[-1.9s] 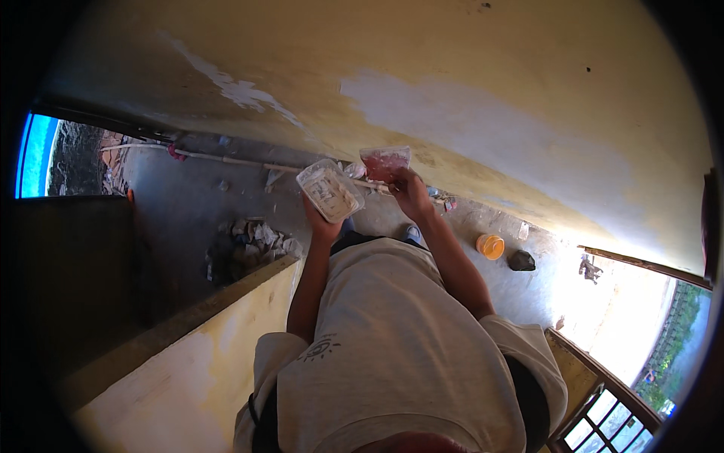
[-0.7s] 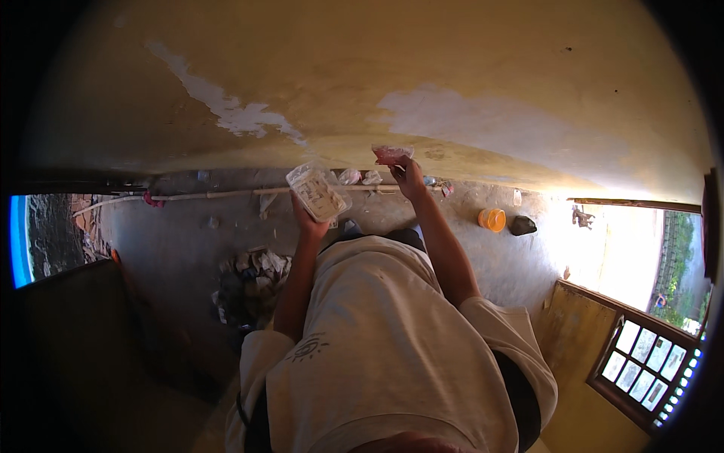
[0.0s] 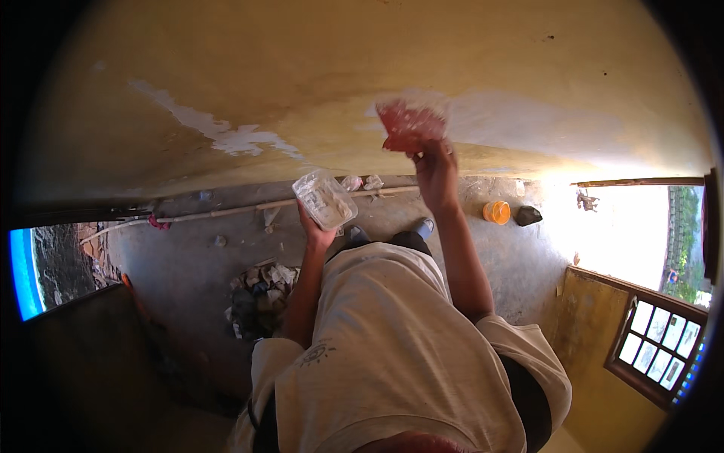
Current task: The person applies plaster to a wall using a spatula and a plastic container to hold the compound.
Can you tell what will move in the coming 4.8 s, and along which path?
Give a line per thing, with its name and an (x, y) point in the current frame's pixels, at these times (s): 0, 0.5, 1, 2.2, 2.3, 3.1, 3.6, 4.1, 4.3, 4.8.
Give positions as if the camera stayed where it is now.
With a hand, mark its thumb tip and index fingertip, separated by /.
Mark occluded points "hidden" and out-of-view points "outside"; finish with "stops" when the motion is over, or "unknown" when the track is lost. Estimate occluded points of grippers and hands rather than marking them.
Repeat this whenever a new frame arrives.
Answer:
red plastic spatula: (412, 122) (370, 101) (404, 160) (381, 148) (384, 130) (372, 134) (389, 132) (368, 137) stops
right hand: (433, 139)/(426, 133) (390, 98)/(377, 98) (415, 162)/(411, 160) (387, 150)/(380, 150) (394, 131)/(387, 134) (381, 134)/(374, 140) (410, 142)/(401, 137) (379, 156)/(377, 147) stops

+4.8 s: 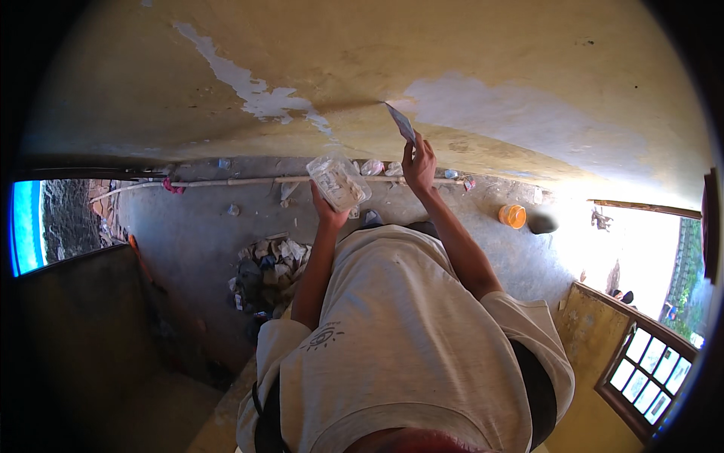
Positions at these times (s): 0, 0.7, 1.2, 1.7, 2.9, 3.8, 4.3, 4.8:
clear plastic container of plaster: (338, 182) (337, 186) (337, 186) (335, 187) (335, 186) (317, 201) (331, 190) (343, 182)
red plastic spatula: (402, 122) (400, 124) (401, 122) (401, 125) (356, 133) (339, 127) (357, 150) (361, 173)
left hand: (312, 180)/(331, 167) (311, 184)/(330, 171) (311, 183)/(331, 170) (309, 184)/(329, 171) (309, 186)/(328, 171) (291, 209)/(306, 189) (300, 191)/(319, 175) (313, 180)/(337, 165)
right hand: (410, 142)/(411, 129) (410, 144)/(409, 130) (410, 140)/(411, 127) (410, 142)/(410, 131) (367, 143)/(365, 142) (345, 135)/(337, 134) (368, 165)/(368, 166) (382, 188)/(381, 180)

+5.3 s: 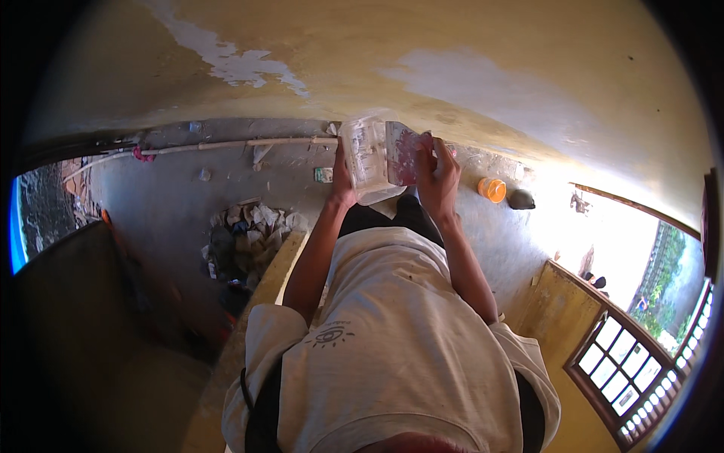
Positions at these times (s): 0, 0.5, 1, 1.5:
clear plastic container of plaster: (370, 157) (432, 169) (480, 179) (511, 195)
red plastic spatula: (406, 153) (462, 167) (510, 180) (535, 192)
left hand: (339, 139)/(371, 132) (409, 143)/(434, 142) (465, 155)/(486, 155) (503, 173)/(515, 169)
right hand: (421, 149)/(423, 150) (471, 159)/(471, 152) (520, 175)/(519, 172) (542, 189)/(543, 186)

